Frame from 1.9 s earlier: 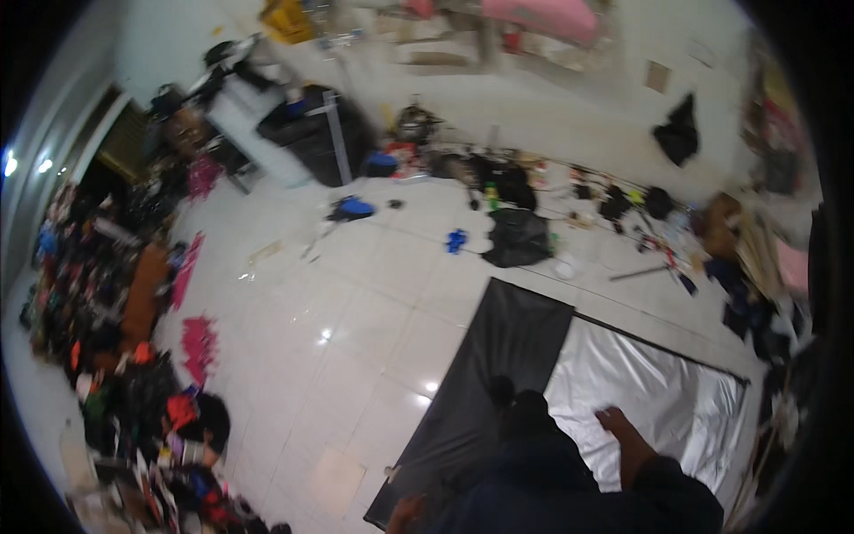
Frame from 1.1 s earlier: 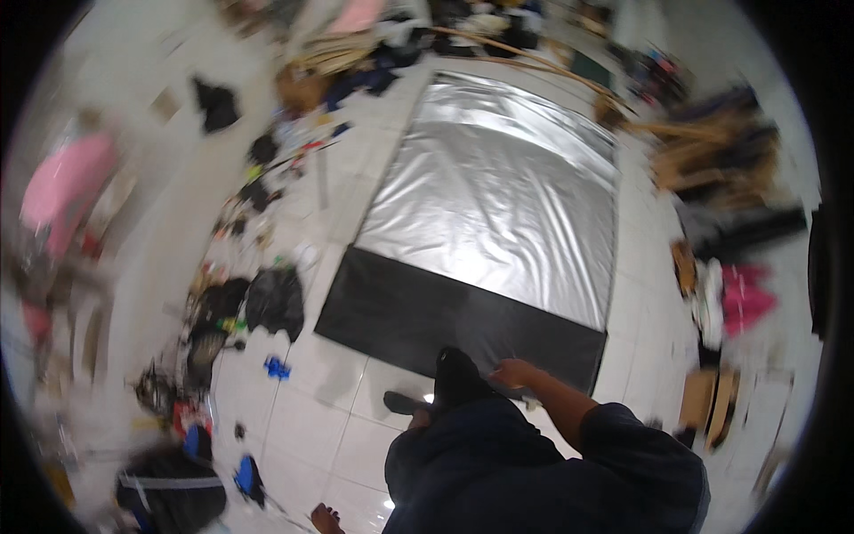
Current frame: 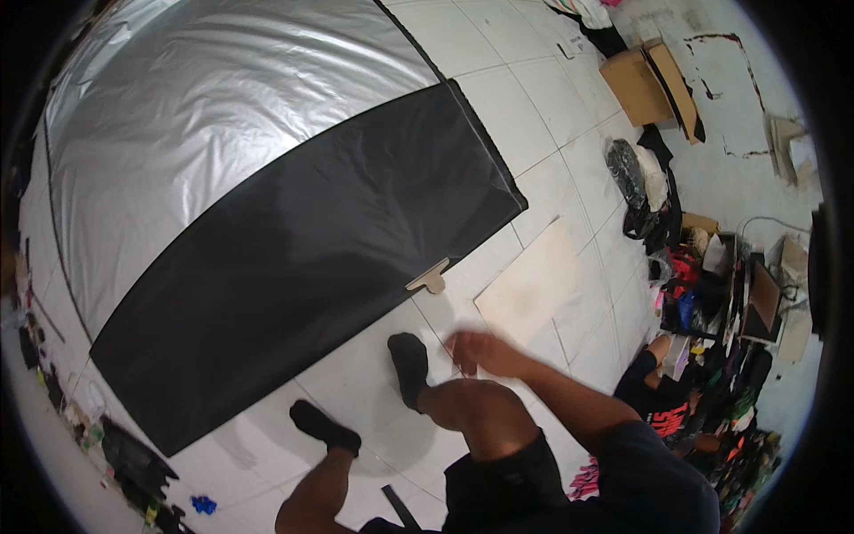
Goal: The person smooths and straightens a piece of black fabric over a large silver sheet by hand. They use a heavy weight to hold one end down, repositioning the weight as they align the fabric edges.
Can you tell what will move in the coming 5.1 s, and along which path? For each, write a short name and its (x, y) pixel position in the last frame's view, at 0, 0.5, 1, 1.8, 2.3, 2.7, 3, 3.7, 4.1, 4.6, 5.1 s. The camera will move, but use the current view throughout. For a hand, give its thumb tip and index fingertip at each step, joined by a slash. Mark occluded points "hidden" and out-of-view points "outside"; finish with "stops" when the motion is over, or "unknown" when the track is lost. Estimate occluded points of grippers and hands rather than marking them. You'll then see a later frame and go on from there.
black and silver fabric sheet: (274, 180) (255, 204) (227, 237) (237, 242) (265, 181) (279, 178) (274, 185) (193, 244) (186, 250) (179, 249) (160, 270)
large metal bulldog clip: (430, 279) (437, 274) (450, 261) (339, 126) stops
left hand: (262, 533)/(267, 530) (211, 414)/(221, 409) (195, 429)/(194, 425) (141, 385)/(131, 377) (245, 376)/(219, 366) (239, 380)/(213, 374) (222, 397)/(204, 401) (206, 406)/(204, 403) (194, 420)/(197, 410) (170, 445)/(176, 439) (171, 448)/(181, 451)
right hand: (456, 350)/(451, 355) (463, 250)/(459, 254) (482, 236)/(483, 232) (388, 200)/(398, 174) (371, 288)/(373, 257) (371, 296)/(376, 264) (410, 277)/(424, 263) (466, 236)/(460, 233) (491, 229)/(485, 228) (384, 201)/(377, 179) (256, 175)/(258, 167)

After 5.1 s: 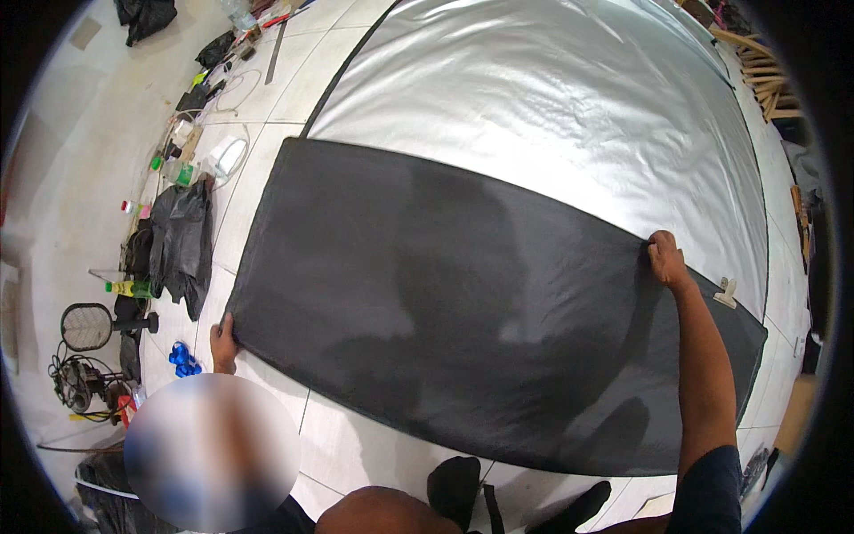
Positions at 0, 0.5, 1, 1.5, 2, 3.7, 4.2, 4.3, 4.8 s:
black and silver fabric sheet: (527, 200) (570, 226) (570, 226) (570, 226) (552, 228) (613, 236) (593, 233) (592, 251) (580, 216)
large metal bulldog clip: (726, 294) (726, 294) (726, 294) (726, 294) (726, 300) (643, 476) (651, 485) (661, 503) (719, 246)
left hand: (228, 315)/(231, 326) (287, 334)/(260, 319) (426, 408)/(399, 374) (382, 403)/(343, 387) (413, 404)/(360, 393) (290, 356)/(301, 347) (265, 371)/(270, 358) (243, 389)/(245, 373) (332, 207)/(308, 190)
right hand: (651, 247)/(653, 240) (653, 379)/(656, 349) (659, 437)/(679, 427) (735, 337)/(747, 329) (734, 270)/(731, 273) (658, 482)/(639, 479) (693, 488)/(690, 485) (704, 496)/(701, 492) (734, 376)/(740, 372)

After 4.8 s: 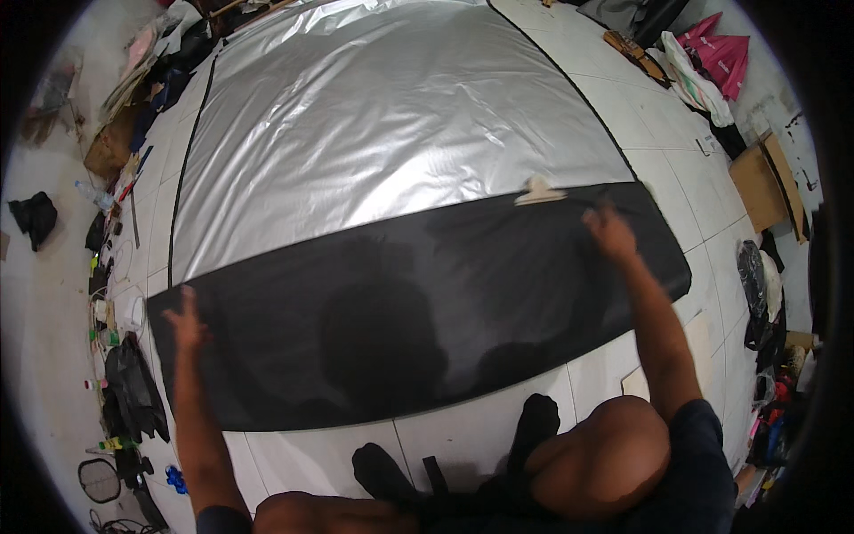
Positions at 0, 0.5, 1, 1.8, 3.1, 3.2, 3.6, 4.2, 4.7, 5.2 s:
black and silver fabric sheet: (400, 214) (434, 164) (439, 153) (461, 157) stops
cream cardboard template: (694, 354) (694, 354) (694, 354) (692, 366) (643, 226) (642, 225) (629, 218) (636, 230) (677, 367) (688, 384)
left hand: (188, 312)/(179, 310) (320, 377)/(289, 355) (320, 370)/(294, 345) (243, 381)/(255, 382) (243, 384)/(252, 397) (240, 383)/(250, 394) (246, 383)/(245, 387) (248, 385)/(246, 393) (242, 389)/(219, 395) (250, 371)/(248, 347)
right hand: (587, 220)/(600, 212) (523, 322)/(534, 289) (518, 318)/(531, 286) (645, 402)/(656, 386) (608, 303)/(617, 284) (609, 301)/(618, 281) (609, 306)/(618, 284) (615, 315)/(627, 298) (622, 410)/(635, 414) (668, 409)/(674, 406)

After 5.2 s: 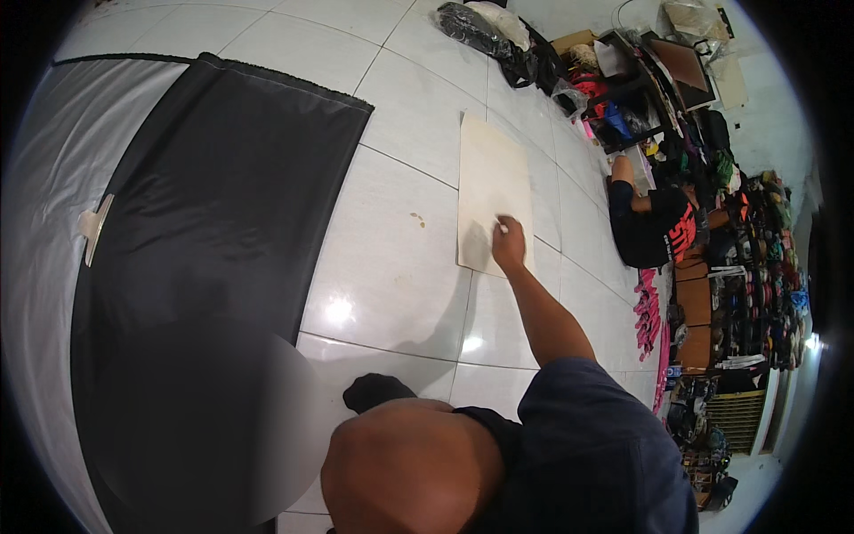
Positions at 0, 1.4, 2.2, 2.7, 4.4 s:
black and silver fabric sheet: (147, 260) (147, 260) (106, 312) (97, 291) (77, 318)
large metal bulldog clip: (93, 227) (118, 262) (358, 280) (320, 277) (86, 213)
cream cardboard template: (494, 194) hidden (541, 235) stops
right hand: (496, 225)/(499, 216) (99, 236)/(116, 232) (382, 268)/(380, 281) (343, 257)/(344, 278) (275, 347)/(248, 307)

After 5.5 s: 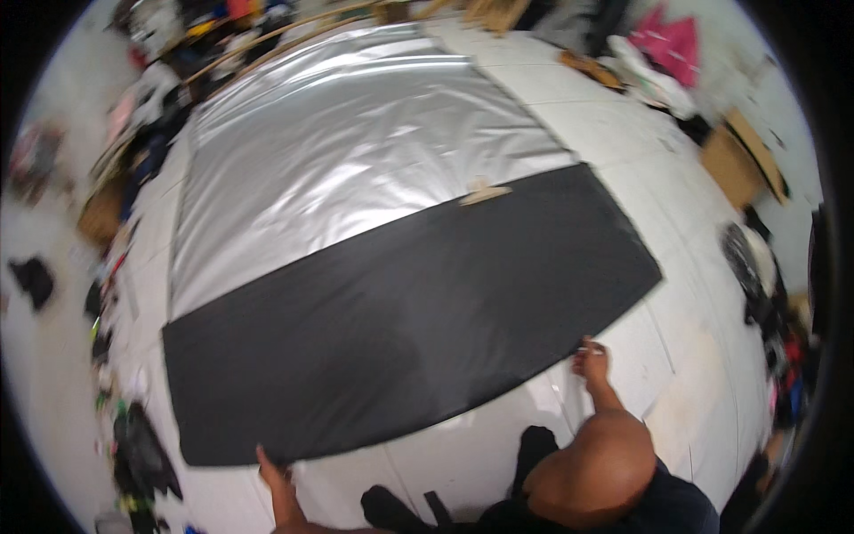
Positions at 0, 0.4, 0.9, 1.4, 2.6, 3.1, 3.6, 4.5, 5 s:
black and silver fabric sheet: (380, 240) (321, 259) (315, 281) (291, 281) (405, 249) (405, 249) (405, 249) (396, 222) (388, 243)
large metal bulldog clip: (484, 192) (484, 192) (484, 192) (484, 192) (484, 192) (484, 192) (483, 198) (592, 325) (595, 396)
left hand: (254, 447)/(262, 443) (232, 436)/(235, 432) (235, 475)/(244, 470) (192, 473)/(198, 478) (290, 471)/(262, 467) (321, 463)/(287, 451) (317, 470)/(284, 454) (302, 461)/(271, 461) (259, 465)/(268, 459)
right hand: (584, 336)/(585, 340) (610, 301)/(602, 298) (617, 315)/(615, 317) (421, 256)/(414, 232) (515, 367)/(505, 341) (607, 308)/(623, 296) (486, 198)/(495, 183) (591, 324)/(602, 328) (595, 410)/(593, 401)

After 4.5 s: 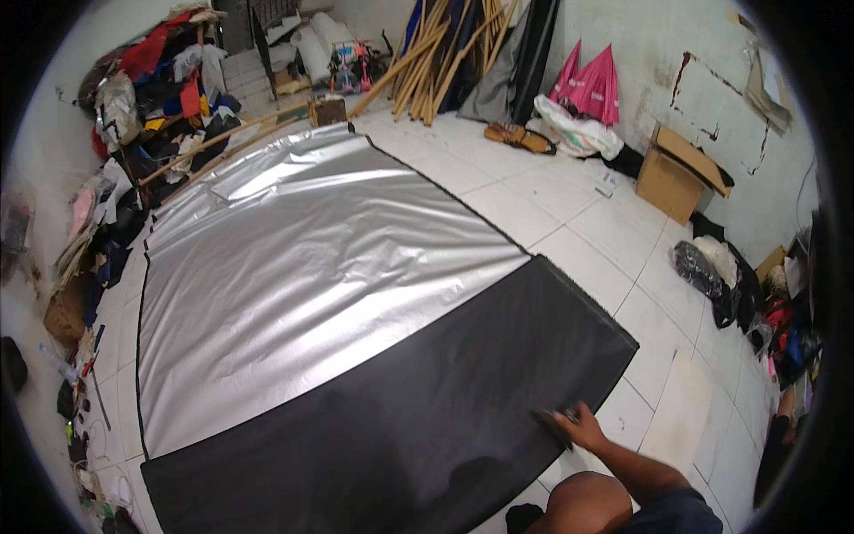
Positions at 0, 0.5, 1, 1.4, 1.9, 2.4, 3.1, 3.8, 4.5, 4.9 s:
black and silver fabric sheet: (354, 354) (350, 371) (369, 368) (344, 376) (341, 404) (327, 422) (346, 350) (286, 381) (287, 392) (272, 411)
large metal bulldog clip: (558, 419) (565, 488) (543, 473) (537, 475) (577, 451) (471, 336) (401, 313) stops
left hand: outside outside outside outside outside (157, 498)/(154, 501) outside/(276, 520) outside outside outside
right hand: (556, 417)/(570, 415) (567, 500)/(568, 489) (589, 498)/(573, 486) (566, 485)/(555, 477) (613, 393)/(609, 386) (532, 307)/(549, 291) (462, 451)/(460, 420) (503, 438)/(510, 417) (565, 387)/(556, 387) (577, 379)/(585, 366)

